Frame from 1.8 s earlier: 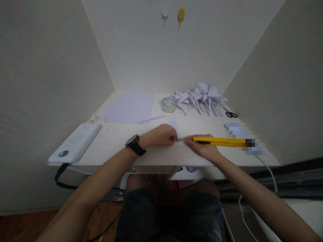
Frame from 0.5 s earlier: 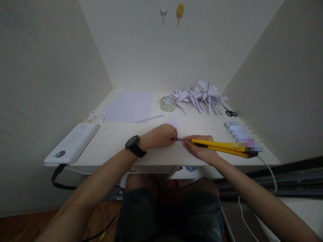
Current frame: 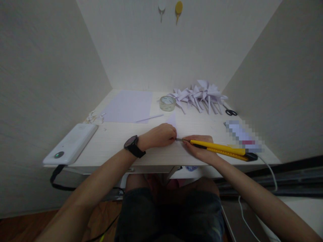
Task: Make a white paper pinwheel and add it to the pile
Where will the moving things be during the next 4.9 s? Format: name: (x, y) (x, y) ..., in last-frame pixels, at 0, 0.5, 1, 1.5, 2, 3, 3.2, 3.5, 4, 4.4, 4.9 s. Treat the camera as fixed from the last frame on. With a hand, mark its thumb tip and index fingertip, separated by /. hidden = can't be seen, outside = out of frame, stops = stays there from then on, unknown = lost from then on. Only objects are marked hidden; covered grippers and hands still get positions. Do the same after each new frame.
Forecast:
yellow utility knife: (218, 149) (217, 149) (216, 150) (216, 152) (215, 151) (219, 139) (220, 136) (220, 134) (213, 131) (211, 131) (212, 129)
left hand: (172, 138)/(174, 142) (172, 138)/(174, 142) (173, 138)/(174, 142) (172, 138)/(174, 142) (168, 124)/(166, 120) (172, 133)/(171, 130) (172, 132)/(170, 129) (172, 130)/(170, 128) (172, 139)/(173, 134) (176, 130)/(174, 120) (176, 135)/(172, 111)

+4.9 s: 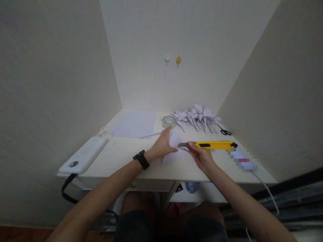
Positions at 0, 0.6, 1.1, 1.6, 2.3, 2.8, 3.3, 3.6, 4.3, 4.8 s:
yellow utility knife: (209, 145) (207, 144) (214, 146) (211, 144) (198, 144) (211, 147) (211, 148) stops
folded white paper square: (175, 148) (172, 157) (171, 157) (171, 157) (166, 159) stops
left hand: (177, 151)/(174, 129) (178, 154)/(177, 151) (174, 149)/(174, 148) (174, 149)/(175, 149) (174, 152)/(175, 152) (175, 153)/(177, 156) stops
right hand: (190, 144)/(191, 142) (193, 146)/(194, 146) (193, 143)/(195, 142) (187, 144)/(188, 143) (182, 158)/(179, 156) (186, 149)/(187, 149) (185, 150)/(185, 151) stops

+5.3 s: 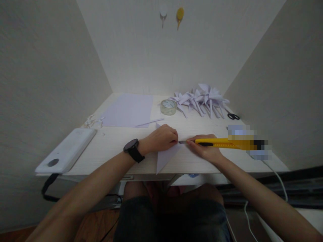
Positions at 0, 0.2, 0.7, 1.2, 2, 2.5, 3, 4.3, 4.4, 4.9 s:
yellow utility knife: (221, 143) (222, 142) (228, 135) (226, 131) (239, 137) (238, 137) (233, 143) (235, 149) stops
folded white paper square: (166, 151) (166, 151) (172, 144) (181, 149) (185, 148) (173, 138) (168, 139) (167, 135) stops
left hand: (176, 142)/(176, 145) (176, 142)/(176, 145) (176, 141)/(176, 145) (165, 143)/(173, 152) (181, 158)/(188, 152) (180, 148)/(184, 147) (179, 148)/(181, 147) (183, 147)/(185, 149) stops
right hand: (187, 141)/(187, 144) (187, 141)/(187, 144) (195, 133)/(196, 133) (198, 130)/(201, 129) (212, 134)/(214, 133) (211, 135)/(214, 134) (199, 144)/(199, 142) (197, 146)/(196, 148) stops

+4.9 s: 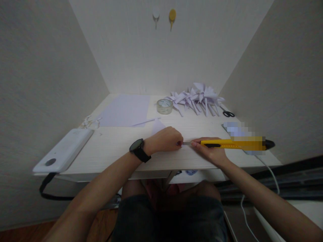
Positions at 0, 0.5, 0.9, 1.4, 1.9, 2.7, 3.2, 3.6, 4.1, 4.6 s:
yellow utility knife: (228, 144) (227, 144) (227, 144) (227, 145) (230, 151) (229, 151) (228, 153) (229, 153) (232, 154) (233, 144)
folded white paper square: (163, 134) (162, 134) (162, 133) (162, 133) (162, 132) (162, 130) (161, 130) (161, 130) (163, 126) (164, 131)
right hand: (192, 143)/(191, 145) (192, 143)/(191, 145) (191, 143)/(191, 145) (191, 143)/(191, 146) (192, 143)/(191, 147) (191, 145)/(190, 148) (192, 145)/(190, 147) (192, 145)/(190, 148) (191, 145)/(190, 148) (196, 138)/(196, 139)

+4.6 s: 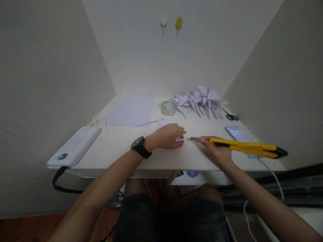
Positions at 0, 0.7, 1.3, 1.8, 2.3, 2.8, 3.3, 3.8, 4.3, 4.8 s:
yellow utility knife: (236, 146) (210, 140) (209, 135) (204, 132) (210, 139) stops
folded white paper square: (168, 132) (169, 140) (174, 139) (174, 135) (180, 137) (184, 137) (184, 141) (191, 130) (183, 128) (178, 122)
right hand: (200, 139)/(199, 140) (232, 139)/(224, 132) (211, 140)/(209, 135) (205, 135)/(206, 135) (189, 123)/(188, 120) (193, 131)/(192, 128) (189, 132)/(187, 126) (193, 130)/(192, 126) (187, 133)/(188, 126) (198, 128)/(197, 125)

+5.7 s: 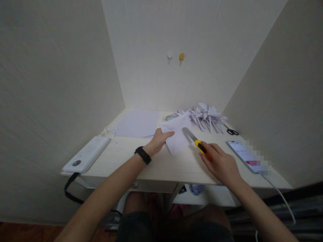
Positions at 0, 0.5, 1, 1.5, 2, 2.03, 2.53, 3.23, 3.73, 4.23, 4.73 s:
yellow utility knife: (200, 146) (196, 149) (196, 148) (195, 149) (200, 159) (201, 160) (204, 159) (207, 150) (209, 154) stops
folded white paper square: (178, 133) (177, 132) (178, 133) (178, 131) (180, 132) (180, 132) (177, 131) (171, 139) stops
left hand: (177, 133)/(175, 128) (176, 132)/(175, 127) (176, 133)/(175, 128) (176, 133)/(177, 130) (176, 135)/(179, 129) (176, 135)/(179, 129) (175, 131)/(177, 132) (167, 134)/(162, 123) (118, 128)/(118, 127) (113, 132)/(111, 130) (181, 128)/(181, 129)
right hand: (203, 154)/(202, 143) (199, 155)/(195, 145) (201, 155)/(195, 146) (196, 153)/(193, 143) (190, 151)/(190, 146) (191, 151)/(190, 147) (198, 150)/(193, 153) (206, 151)/(208, 153) (208, 146)/(210, 148) (214, 145)/(214, 147) (184, 133)/(183, 129)

